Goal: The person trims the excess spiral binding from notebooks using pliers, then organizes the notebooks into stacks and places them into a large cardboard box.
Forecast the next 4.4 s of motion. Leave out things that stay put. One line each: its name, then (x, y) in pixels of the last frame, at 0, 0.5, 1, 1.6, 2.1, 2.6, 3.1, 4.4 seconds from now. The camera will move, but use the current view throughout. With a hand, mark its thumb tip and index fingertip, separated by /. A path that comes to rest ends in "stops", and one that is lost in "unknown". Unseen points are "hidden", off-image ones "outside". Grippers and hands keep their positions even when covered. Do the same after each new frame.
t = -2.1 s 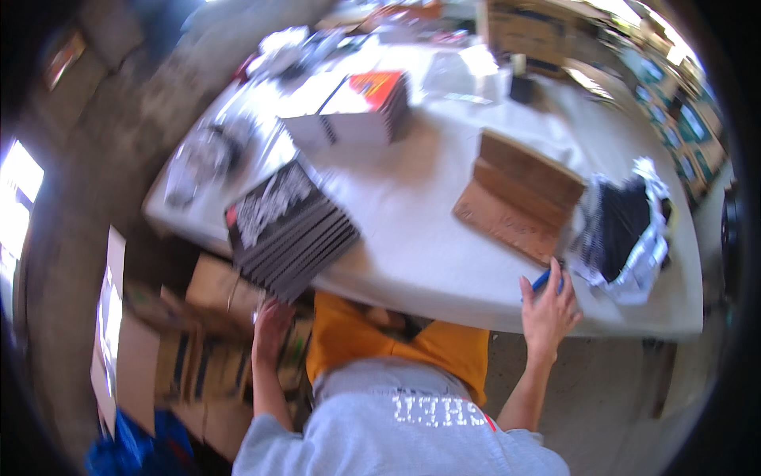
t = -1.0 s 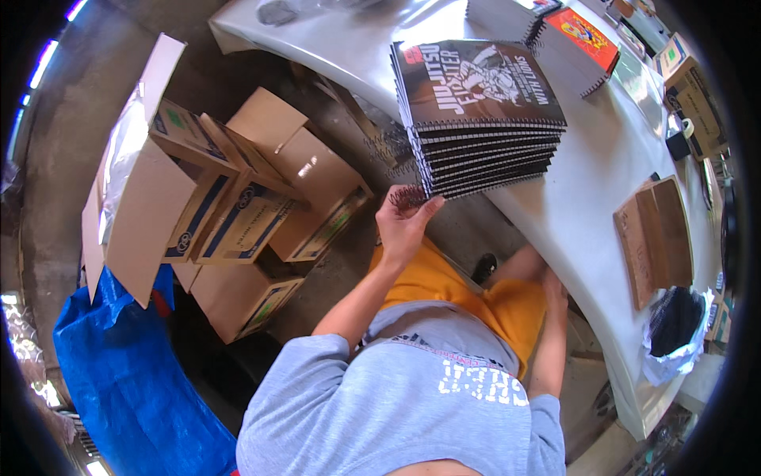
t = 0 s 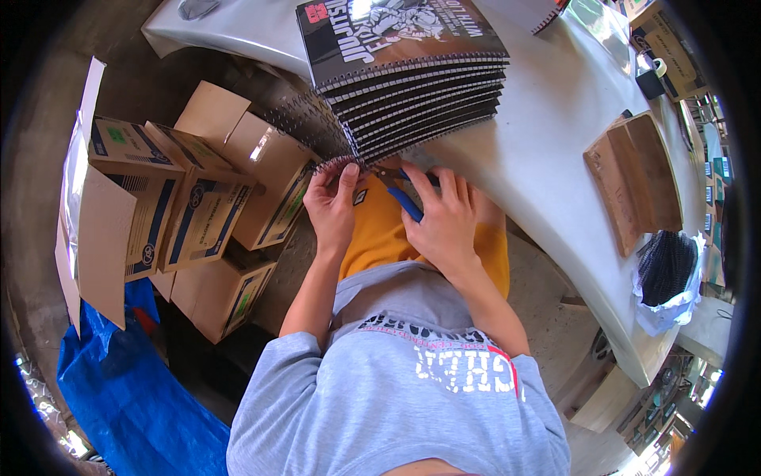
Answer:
blue-handled pliers: (404, 190) (401, 188) (396, 185) (401, 186) (395, 179) (398, 179) (397, 177) (405, 166)
bunch of black spiral offcuts: hidden hidden hidden (357, 182) (327, 173) (327, 171) (326, 173) (332, 175)
left hand: (351, 166)/(351, 160) (352, 166)/(353, 160) (353, 173)/(352, 161) (346, 177)/(355, 169) (328, 166)/(337, 154) (344, 157)/(343, 149) (342, 160)/(341, 152) (312, 150)/(333, 139)
right hand: (413, 205)/(409, 167) (407, 203)/(403, 173) (406, 201)/(404, 163) (408, 199)/(406, 163) (402, 195)/(403, 158) (407, 196)/(404, 161) (404, 191)/(406, 150) (408, 187)/(401, 144)

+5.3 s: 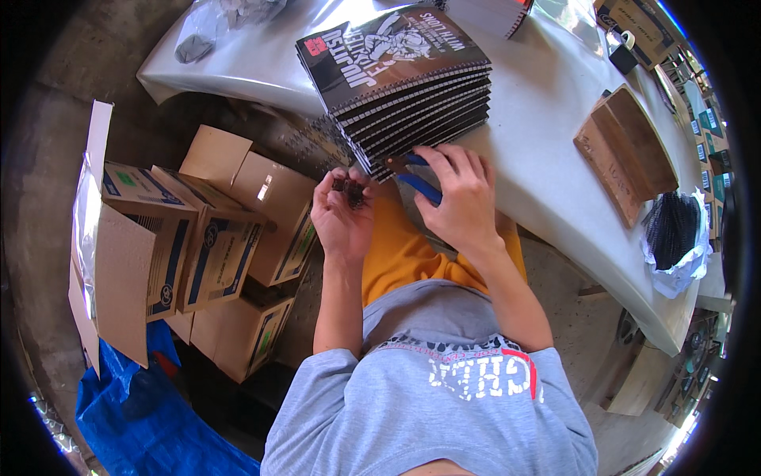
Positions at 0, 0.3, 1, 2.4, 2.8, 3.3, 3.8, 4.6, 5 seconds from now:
blue-handled pliers: (414, 174) (410, 168) (410, 168) (397, 158) (396, 161) (393, 152) (384, 147) (388, 133) (387, 137)
bunch of black spiral offcuts: (348, 190) (335, 177) (326, 192) (322, 171) (319, 173) (307, 180) (306, 180) (303, 171) (296, 163)
left hand: (324, 174)/(339, 169) (335, 164)/(344, 153) (339, 165)/(336, 151) (329, 149)/(335, 140) (345, 143)/(340, 137) (330, 150)/(322, 137) (320, 148)/(321, 136) (299, 153)/(304, 130) (309, 136)/(314, 125)
right hand: (423, 189)/(422, 151) (417, 184)/(417, 145) (419, 178)/(417, 143) (406, 174)/(407, 132) (406, 173)/(404, 143) (404, 167)/(403, 124) (394, 163)/(396, 123) (400, 155)/(399, 106) (401, 152)/(397, 119)

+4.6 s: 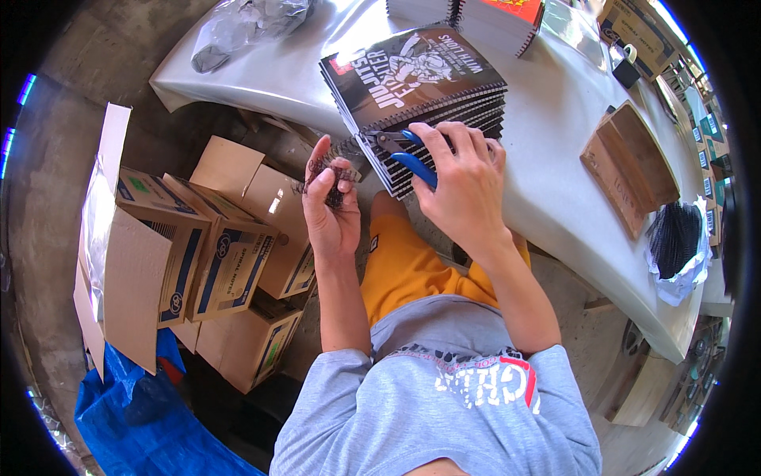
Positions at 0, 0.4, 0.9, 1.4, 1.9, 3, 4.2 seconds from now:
blue-handled pliers: (408, 152) (406, 156) (506, 104) outside outside hidden outside
clear plastic bag of scraps: (268, 14) (268, 14) (268, 14) (268, 2) outside (306, 18) (284, 19)
bunch of black spiral offcuts: (325, 187) (319, 179) (268, 128) (268, 23) hidden hidden hidden
left hand: (321, 169)/(326, 146) (332, 152)/(336, 142) (250, 118)/(260, 110) (269, 7)/(268, 9) outside (242, 25)/outside (313, 17)/(325, 4)
right hand: (418, 173)/(419, 127) (419, 170)/(417, 139) (482, 107)/(486, 78) (291, 12)/outside outside (313, 23)/(321, 16) outside

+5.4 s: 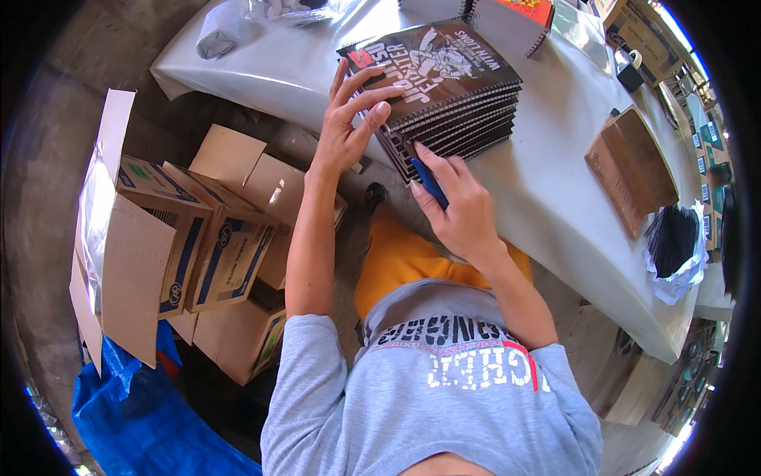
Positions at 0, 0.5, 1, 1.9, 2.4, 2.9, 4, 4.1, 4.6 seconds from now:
blue-handled pliers: (427, 176) (433, 173) (430, 174) (426, 183) (434, 188) (427, 189) (439, 197) (437, 198) (432, 206)
right hand: (421, 186)/(421, 149) (430, 186)/(438, 143) (426, 187)/(431, 144) (425, 193)/(430, 154) (428, 199)/(433, 162) (425, 199)/(424, 165) (434, 209)/(441, 173) (432, 210)/(439, 175) (428, 210)/(430, 179)

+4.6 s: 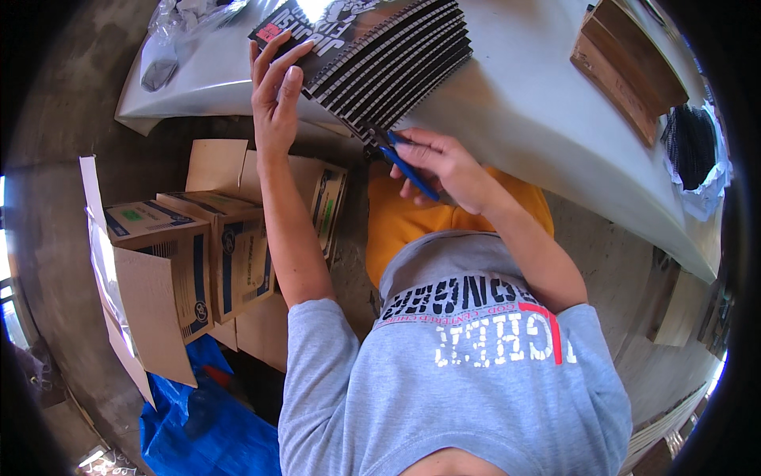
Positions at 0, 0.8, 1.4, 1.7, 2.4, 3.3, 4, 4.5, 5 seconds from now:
stack of black spiral notebooks: (369, 45) (369, 45) (369, 45) (369, 45) (369, 45) (369, 45) (360, 55) (353, 52) (352, 40)
blue-handled pliers: (401, 158) (406, 156) (406, 162) (401, 175) (404, 172) (426, 162) (591, 99) stops
left hand: (298, 68)/(311, 46) (296, 68)/(311, 47) (297, 67)/(309, 46) (297, 67)/(312, 46) (295, 67)/(310, 46) (295, 66)/(306, 42) outside/(323, 16) (301, 70)/(315, 67) (299, 88)/(326, 81)
right hand: (396, 165)/(390, 129) (400, 173)/(393, 141) (401, 174)/(397, 139) (397, 177)/(393, 145) (397, 184)/(390, 161) (420, 173)/(413, 153) (477, 86)/(471, 74) outside/(357, 5) outside/(403, 5)

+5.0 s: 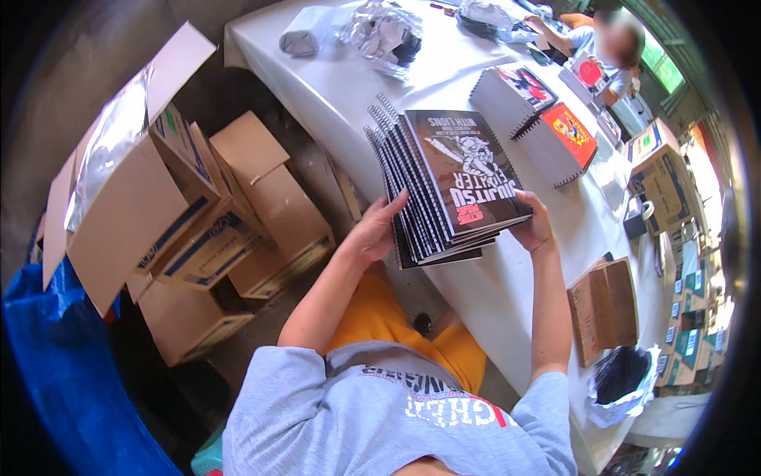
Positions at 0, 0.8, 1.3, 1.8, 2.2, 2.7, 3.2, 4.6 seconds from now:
stack of black spiral notebooks: (454, 184) (463, 190) (455, 186) (458, 187) (471, 191) (470, 190) (441, 170) (452, 192)
blue-handled pliers: (566, 326) (566, 326) (566, 326) (566, 326) (566, 326) (566, 326) (566, 326) (451, 289)
left hand: (401, 187)/(411, 193) (454, 247)/(415, 233) (378, 221)/(375, 207) (417, 264)/(411, 252) (328, 101)/(352, 92) (367, 104)/(410, 117) (351, 102)/(392, 113) (409, 262)/(410, 259)
right hand: (522, 189)/(502, 189) (524, 154)/(500, 152) (449, 283)/(498, 248) (493, 244)/(506, 207) (431, 248)/(465, 217) (392, 238)/(419, 192) (474, 260)/(512, 227) (436, 298)/(451, 276)

